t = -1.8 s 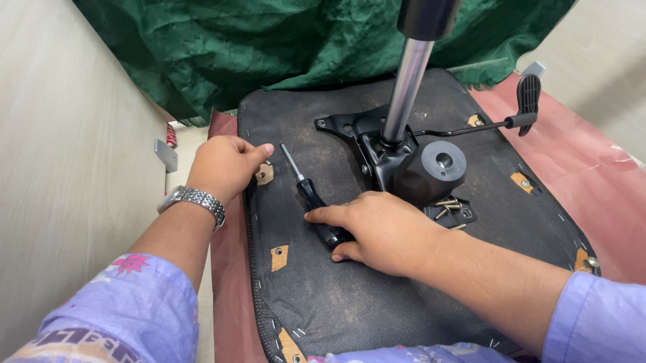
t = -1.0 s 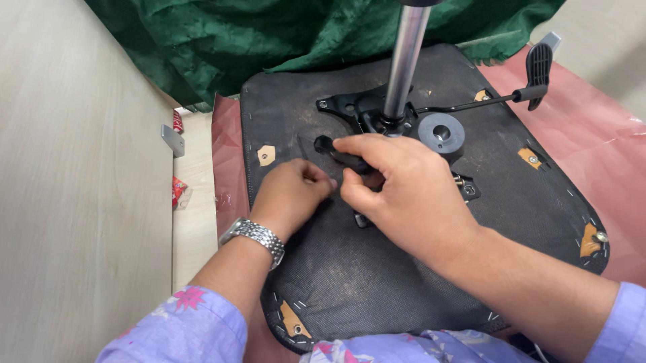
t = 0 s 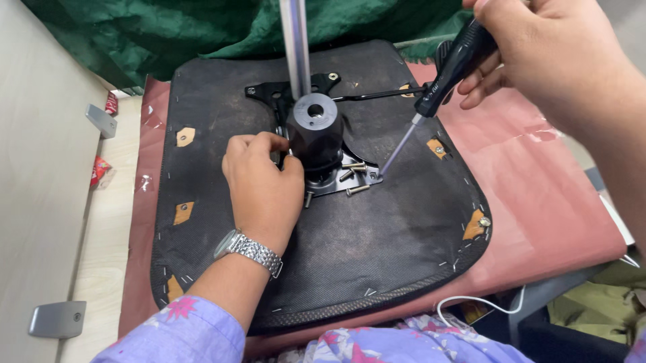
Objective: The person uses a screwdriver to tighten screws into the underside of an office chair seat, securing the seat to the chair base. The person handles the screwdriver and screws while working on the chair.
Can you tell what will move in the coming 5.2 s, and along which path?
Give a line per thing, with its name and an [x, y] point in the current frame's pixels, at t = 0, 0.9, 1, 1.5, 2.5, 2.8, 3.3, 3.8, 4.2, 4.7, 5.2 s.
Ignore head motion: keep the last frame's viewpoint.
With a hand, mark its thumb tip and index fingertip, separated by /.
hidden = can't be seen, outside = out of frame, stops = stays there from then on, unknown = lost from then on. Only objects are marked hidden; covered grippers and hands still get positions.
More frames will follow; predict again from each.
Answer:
black-handled screwdriver: [436, 94] [500, 82] [498, 78] [503, 72] [501, 83] [502, 92] [498, 90] [495, 78] [478, 77] [467, 81] [465, 80]
metal screw: [439, 150] [439, 150] [439, 150] [439, 150] [437, 150] [440, 152] [442, 154] [445, 150] [446, 158] [451, 156] [449, 153]
left hand: [290, 161]/[285, 149] [486, 104]/[481, 69] [485, 106]/[485, 86] [487, 97]/[494, 76] [507, 115]/[501, 107] [494, 124]/[492, 108] [495, 113]/[486, 116] [488, 112]/[487, 109] [481, 112]/[468, 99] [476, 110]/[460, 98] [477, 109]/[458, 99]
right hand: [483, 0]/[469, 15] [514, 46]/[511, 22] [510, 67]/[504, 12] [517, 61]/[516, 11] [500, 75]/[535, 21] [509, 79]/[517, 43] [494, 57]/[521, 32] [493, 50]/[518, 29] [470, 42]/[493, 30] [452, 50]/[487, 35] [453, 52]/[463, 40]

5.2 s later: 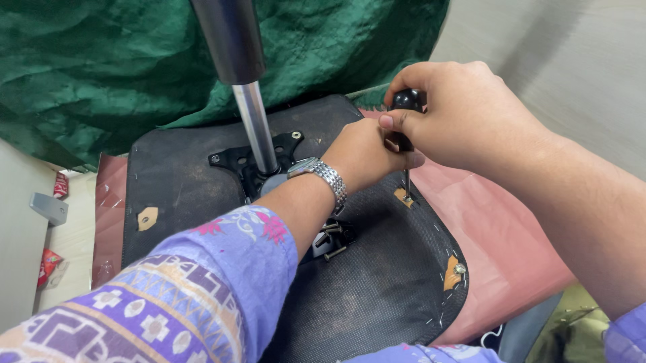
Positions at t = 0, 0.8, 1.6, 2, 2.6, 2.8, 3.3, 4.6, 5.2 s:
left hand: [420, 163]/[403, 154] [411, 162]/[402, 154] [421, 153]/[400, 146] [412, 152]/[402, 141] [406, 156]/[402, 146] [418, 157]/[407, 145] [415, 153]/[410, 144] [416, 148]/[398, 141] [422, 152]/[408, 147]
right hand: [386, 119]/[395, 107] [397, 122]/[397, 106] [382, 124]/[390, 101] [375, 124]/[386, 97] [395, 123]/[389, 106] [396, 121]/[394, 104] [400, 123]/[394, 87] [383, 115]/[424, 99] [401, 128]/[405, 113]

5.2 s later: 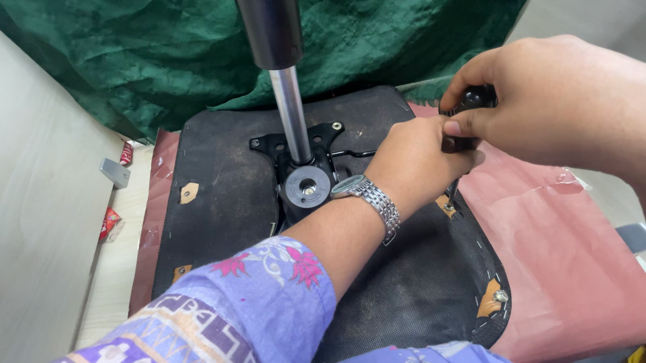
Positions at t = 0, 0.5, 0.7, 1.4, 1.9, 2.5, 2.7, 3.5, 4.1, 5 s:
black-handled screwdriver: [461, 141] [456, 143] [455, 143] [462, 139] [467, 138] [449, 140] [451, 138] [448, 137] [459, 139] [476, 132]
left hand: [480, 158]/[463, 150] [481, 162]/[463, 150] [484, 160]/[459, 153] [469, 161]/[463, 146] [480, 163]/[462, 145] [473, 154]/[452, 150] [474, 150]/[455, 140] [468, 147]/[456, 149] [477, 165]/[462, 151] [487, 158]/[477, 146]
right hand: [458, 130]/[465, 112] [446, 134]/[459, 114] [444, 131]/[458, 107] [457, 124]/[453, 101] [452, 125]/[501, 115] [425, 122]/[459, 89] [429, 118]/[468, 90] [427, 126]/[455, 87] [447, 124]/[470, 86] [477, 110]/[485, 47]

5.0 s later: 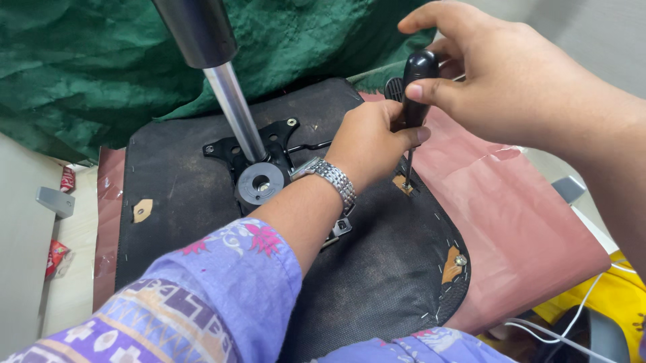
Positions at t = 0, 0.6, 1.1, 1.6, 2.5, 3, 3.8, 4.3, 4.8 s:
black-handled screwdriver: [415, 110] [415, 110] [414, 114] [425, 112] [411, 125] [406, 122] [408, 122] [407, 121] [410, 116]
left hand: [429, 133]/[420, 124] [428, 134]/[415, 126] [437, 130]/[418, 131] [442, 129]/[427, 126] [438, 134]/[419, 124] [428, 135]/[411, 134] [421, 129]/[412, 129] [425, 138]/[413, 136] [429, 136]/[413, 138]
right hand: [410, 88]/[408, 27] [410, 91]/[413, 54] [398, 94]/[426, 56] [414, 79]/[455, 61] [390, 115]/[422, 74] [385, 104]/[421, 68] [394, 114]/[385, 91] [393, 125]/[387, 95] [395, 132]/[400, 99]

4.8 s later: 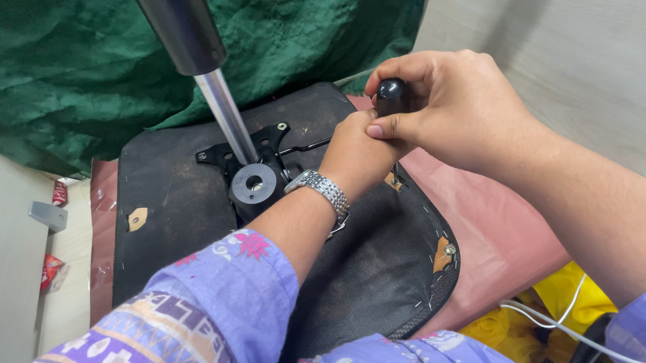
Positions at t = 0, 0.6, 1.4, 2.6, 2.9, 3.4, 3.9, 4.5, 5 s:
black-handled screwdriver: [393, 117] [406, 123] [415, 121] [412, 122] [409, 123] [407, 127] [409, 126] [407, 126] [415, 127]
metal screw: [396, 183] [400, 184] [397, 184] [401, 187] [402, 187] [402, 187] [406, 184] [413, 176] [412, 177]
left hand: [413, 136]/[399, 138] [409, 153]/[408, 145] [424, 149]/[417, 136] [420, 153]/[413, 139] [419, 155]/[417, 142] [420, 159]/[419, 142] [416, 163]/[418, 146] [414, 162]/[411, 153] [421, 166]/[416, 147]
right hand: [378, 133]/[381, 101] [391, 122]/[373, 96] [413, 113]/[411, 92] [416, 113]/[427, 86] [421, 116]/[410, 85] [426, 123]/[407, 94] [413, 118]/[397, 84] [399, 127]/[409, 95] [404, 136]/[421, 102]

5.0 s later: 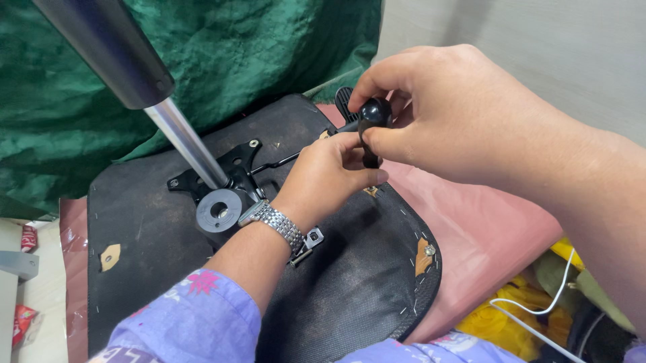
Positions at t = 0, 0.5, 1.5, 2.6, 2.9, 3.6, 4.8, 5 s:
left hand: [384, 175]/[379, 157] [380, 176]/[374, 166] [382, 179]/[383, 165] [383, 186]/[388, 170] [382, 180]/[382, 172] [381, 187]/[385, 170] [380, 171]/[385, 137] [381, 169]/[388, 149]
right hand: [357, 151]/[372, 116] [354, 146]/[363, 108] [357, 155]/[373, 117] [361, 165]/[361, 139] [351, 160]/[357, 129] [361, 162]/[363, 136] [390, 128]/[371, 97] [398, 138]/[374, 111]

